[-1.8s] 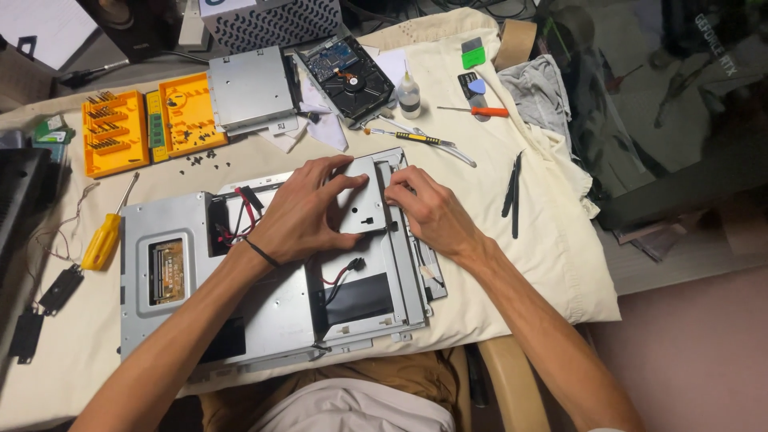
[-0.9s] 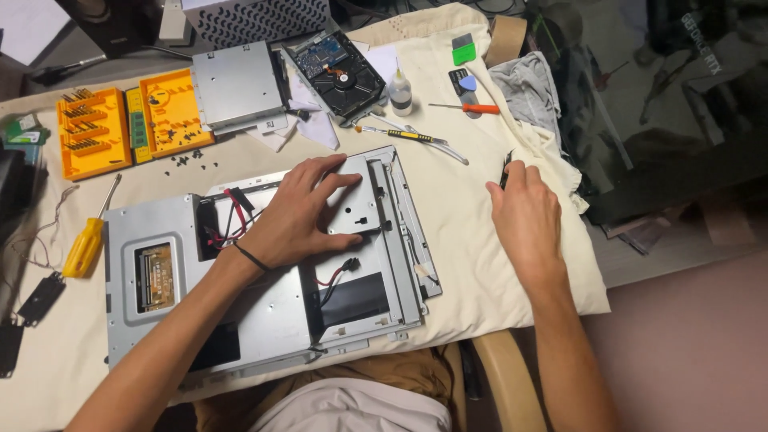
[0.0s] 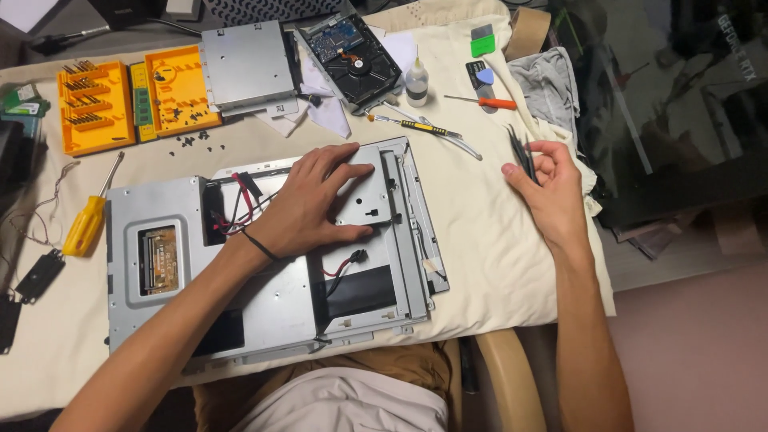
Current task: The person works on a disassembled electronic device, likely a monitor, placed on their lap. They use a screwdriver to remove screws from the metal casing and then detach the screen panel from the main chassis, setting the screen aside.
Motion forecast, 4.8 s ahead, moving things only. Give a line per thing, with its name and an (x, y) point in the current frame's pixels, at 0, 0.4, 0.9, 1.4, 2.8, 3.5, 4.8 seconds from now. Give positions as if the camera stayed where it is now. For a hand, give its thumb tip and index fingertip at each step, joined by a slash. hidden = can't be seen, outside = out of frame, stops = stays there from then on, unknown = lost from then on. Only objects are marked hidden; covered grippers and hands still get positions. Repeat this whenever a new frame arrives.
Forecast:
black curved-tip tweezers: (518, 154) (486, 211) (478, 202) (471, 187) (432, 180) (421, 177) (428, 181)
black straight tweezers: (529, 162) (520, 179) (541, 165) stops
right hand: (505, 170)/(529, 147) (500, 181)/(510, 169) (478, 208)/(496, 200) (458, 199)/(467, 182) (421, 185)/(418, 177) (414, 178)/(409, 177) (420, 183)/(414, 182)

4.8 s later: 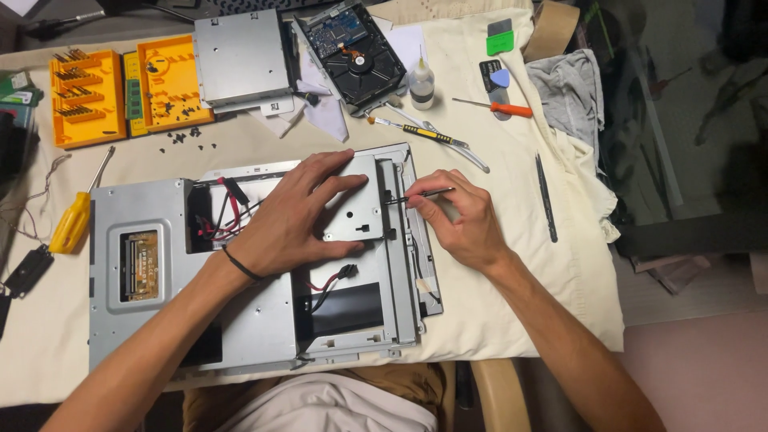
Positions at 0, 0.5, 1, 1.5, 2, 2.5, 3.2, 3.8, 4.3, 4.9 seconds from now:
black curved-tip tweezers: (424, 194) (426, 191) (424, 195) (406, 196) (457, 182) (436, 218) stops
right hand: (414, 197)/(408, 196) (415, 196)/(411, 193) (413, 197)/(410, 194) (393, 199)/(391, 198) (450, 183)/(444, 181) (432, 224)/(427, 220) (421, 229)/(418, 226) (425, 226)/(421, 226) (428, 220)/(422, 219) (426, 222)/(422, 220)

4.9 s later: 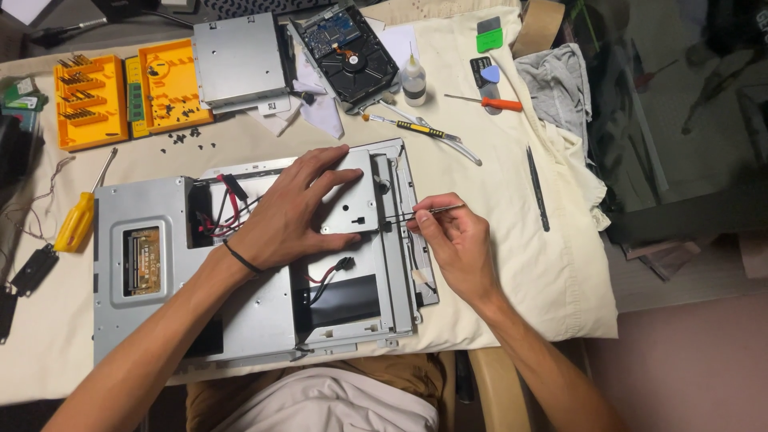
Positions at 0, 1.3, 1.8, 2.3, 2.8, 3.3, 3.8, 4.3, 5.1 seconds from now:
silver metal chassis with circuit board: (258, 259) (258, 259) (258, 259) (258, 259) (249, 265) (238, 263) (252, 273) (216, 280) (200, 257)
black curved-tip tweezers: (426, 212) (406, 214) (477, 202) (461, 190) stops
left hand: (358, 242)/(360, 174) (360, 244)/(360, 176) (358, 242)/(359, 176) (279, 255)/(276, 192) (102, 306)/(84, 269) (128, 322)/(99, 275) (101, 319)/(108, 274) (40, 343)/(21, 289) (53, 334)/(31, 288)
right hand: (420, 214)/(417, 212) (392, 215)/(393, 216) (474, 199)/(468, 198) (440, 261)/(439, 241) (381, 282)/(397, 243) (363, 280)/(387, 230) (386, 302)/(406, 249) (375, 304)/(397, 253) (355, 265)/(361, 205)

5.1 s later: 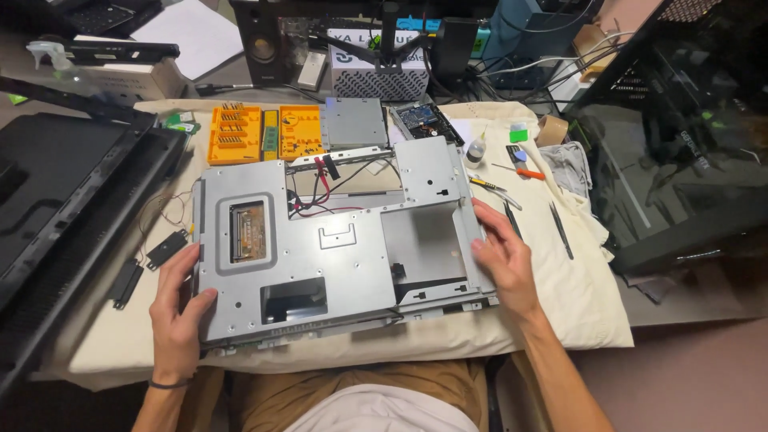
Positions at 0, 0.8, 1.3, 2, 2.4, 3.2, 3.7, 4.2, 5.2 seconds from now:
silver metal chassis with circuit board: (342, 240) (372, 267) (392, 273) (382, 239) (374, 169) (308, 153) (311, 132) (308, 121) (305, 114)
left hand: (207, 291)/(198, 251) (173, 330)/(198, 291) (208, 303)/(241, 300) (162, 284)/(185, 247) (153, 223)/(164, 207) (147, 145)/(158, 145) (184, 101)/(177, 101) (196, 94)/(188, 96) (208, 121)/(195, 100)
right hand: (474, 244)/(473, 209) (511, 277)/(518, 250) (538, 275)/(527, 252) (547, 218)/(537, 204) (559, 173)/(554, 169) (441, 103)/(431, 115) (419, 104)/(426, 119) (410, 99)/(412, 111) (410, 103)/(414, 109)

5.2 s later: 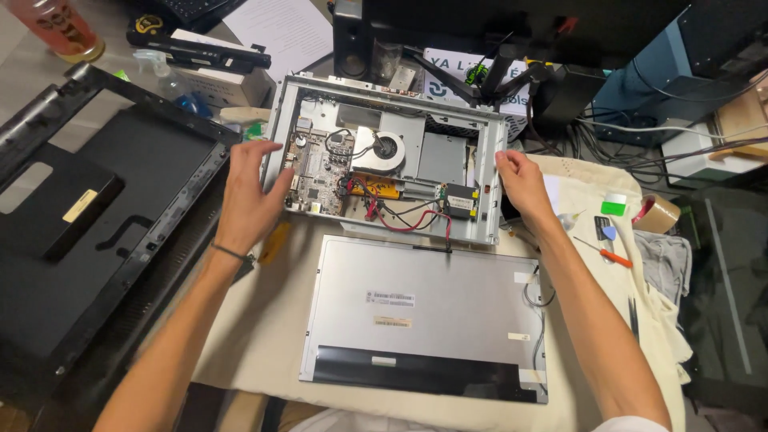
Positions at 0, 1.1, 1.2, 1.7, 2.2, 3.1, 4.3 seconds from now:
LCD screen panel: (424, 317) (424, 317) (424, 317) (424, 317) (424, 317) (427, 325) (432, 386)
left hand: (290, 171)/(281, 145) (309, 312)/(314, 289) (315, 314)/(317, 287) (297, 305)/(314, 299) (300, 296)/(298, 288) (311, 306)/(316, 287) (302, 344)/(302, 350)
right hand: (499, 156)/(501, 157) (561, 362)/(557, 342) (556, 360)/(554, 341) (553, 347)/(560, 325) (563, 334)/(562, 320) (560, 344)/(550, 333) (580, 387)/(559, 363)

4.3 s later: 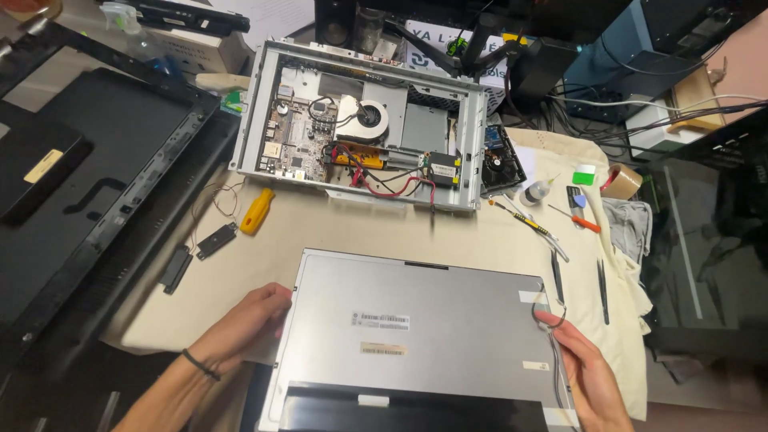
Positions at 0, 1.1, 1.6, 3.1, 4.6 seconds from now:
LCD screen panel: (416, 348) (427, 255) (414, 224) (3, 190) (21, 208)
left hand: (289, 303)/(289, 309) (281, 244)/(295, 225) (284, 194)/(293, 182) outside (260, 220)/(254, 184)
right hand: (555, 332)/(535, 312) (570, 291)/(559, 316) (545, 250)/(527, 260) (64, 53)/(130, 76) (436, 207)/(425, 195)

